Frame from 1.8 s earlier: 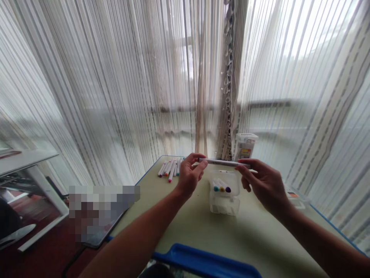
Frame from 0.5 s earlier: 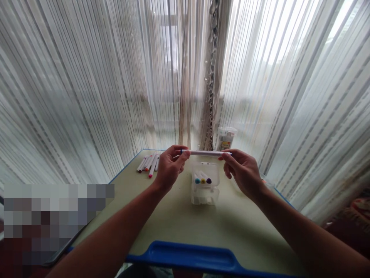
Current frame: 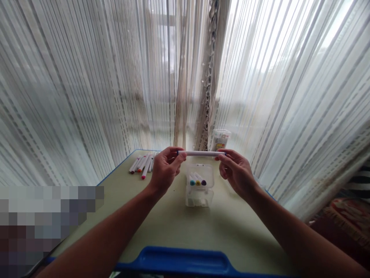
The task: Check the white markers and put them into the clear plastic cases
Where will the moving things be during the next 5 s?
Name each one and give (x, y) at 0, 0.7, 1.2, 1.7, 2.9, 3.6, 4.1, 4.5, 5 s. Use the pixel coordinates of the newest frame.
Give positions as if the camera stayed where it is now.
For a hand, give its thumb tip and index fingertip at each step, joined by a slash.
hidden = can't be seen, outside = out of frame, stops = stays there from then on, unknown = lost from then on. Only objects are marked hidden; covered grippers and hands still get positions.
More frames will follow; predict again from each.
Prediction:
white marker with blue cap: (202, 154) (206, 160) (205, 155) (203, 156) (204, 159) (204, 158) (202, 155) (195, 152) (199, 156)
left hand: (187, 154)/(185, 152) (202, 170)/(199, 159) (189, 158)/(189, 154) (192, 162)/(190, 155) (196, 165)/(193, 160) (194, 164)/(192, 160) (183, 155)/(182, 157) (177, 153)/(174, 153) (181, 154)/(177, 155)
right hand: (219, 156)/(218, 152) (218, 160)/(215, 156) (220, 159)/(221, 152) (218, 157)/(218, 152) (217, 158)/(216, 153) (216, 158)/(216, 153) (217, 158)/(218, 153) (212, 163)/(214, 154) (215, 161)/(214, 153)

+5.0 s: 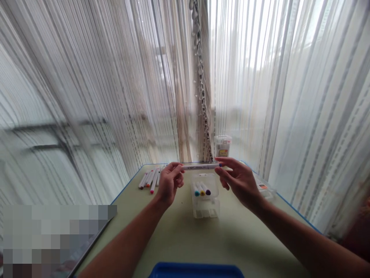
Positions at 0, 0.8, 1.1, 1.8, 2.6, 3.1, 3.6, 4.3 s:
left hand: (184, 166)/(182, 167) (192, 172)/(191, 165) stops
right hand: (216, 169)/(215, 162) (220, 162)/(220, 159) stops

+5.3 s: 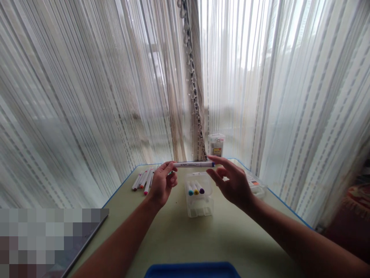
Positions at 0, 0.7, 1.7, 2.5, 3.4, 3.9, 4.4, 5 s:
white marker with blue cap: (194, 164) (196, 167) (196, 164) (196, 165) (196, 169) (202, 169) (226, 170) (210, 190)
left hand: (176, 163)/(175, 164) (174, 160)/(174, 170) (184, 169)/(183, 163) (184, 169)/(182, 164) (180, 168)/(178, 166) (179, 165)/(180, 172) (180, 169)/(183, 171) (182, 171)/(185, 173)
right hand: (209, 171)/(208, 160) (211, 172)/(211, 166) (211, 168)/(212, 164) (211, 168)/(212, 165) (209, 174)/(209, 170) (217, 175)/(218, 167) (235, 162)/(239, 161) (214, 194)/(214, 195)

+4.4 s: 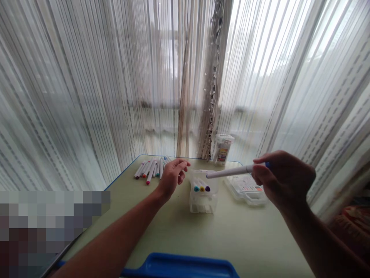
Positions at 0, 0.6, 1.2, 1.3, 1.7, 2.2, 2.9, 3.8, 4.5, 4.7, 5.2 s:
white marker with blue cap: (238, 171) (217, 188) (212, 187) stops
left hand: (187, 163)/(189, 166) (188, 165)/(190, 168) (188, 165)/(190, 168) (187, 165)/(189, 168) (188, 165)/(190, 167) (188, 167)/(189, 170) (185, 173)/(187, 174) (183, 172)/(186, 174) stops
right hand: (249, 164)/(253, 163) (221, 192)/(222, 193) (212, 194)/(213, 191) (212, 195)/(211, 190) (216, 192)/(213, 191) (220, 171)/(224, 175) (216, 176)/(213, 176) stops

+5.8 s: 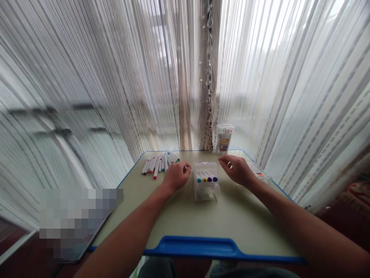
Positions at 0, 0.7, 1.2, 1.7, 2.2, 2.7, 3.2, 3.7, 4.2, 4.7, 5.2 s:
white marker with dark cap: (166, 162) (166, 162) (166, 162) (163, 161) (177, 152) (204, 151) (204, 155) stops
left hand: (188, 168)/(190, 171) (190, 174)/(191, 176) (175, 167)/(174, 168) (168, 170)/(165, 167) (175, 160)/(175, 160) (185, 158)/(187, 154) (189, 161)/(189, 154) (190, 158)/(189, 158) (190, 159)/(189, 158) (192, 157)/(191, 161) (193, 158)/(192, 162)
right hand: (220, 162)/(218, 164) (219, 163)/(216, 163) (219, 165)/(216, 164) (218, 163)/(215, 164) (219, 163)/(215, 163) (226, 157)/(221, 148) (226, 154)/(222, 152) (222, 156)/(220, 155) (222, 155)/(220, 155) (217, 161)/(218, 158) (217, 160)/(218, 159)

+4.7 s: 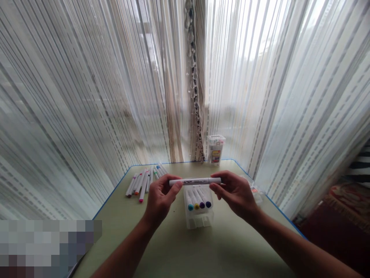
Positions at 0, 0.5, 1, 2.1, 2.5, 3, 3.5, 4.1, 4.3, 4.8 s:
white marker with dark cap: (195, 181) (197, 180) (196, 183) (194, 182) (196, 182) (198, 185) (194, 187) (202, 182) (205, 181) (197, 186)
right hand: (210, 186)/(211, 180) (210, 185)/(211, 181) (212, 180)/(212, 182) (210, 184)/(211, 182) (213, 181)/(211, 181) (211, 184)/(212, 184) (214, 180)/(211, 180) (213, 181)/(211, 181) (214, 180)/(211, 181) (216, 180)/(210, 180)

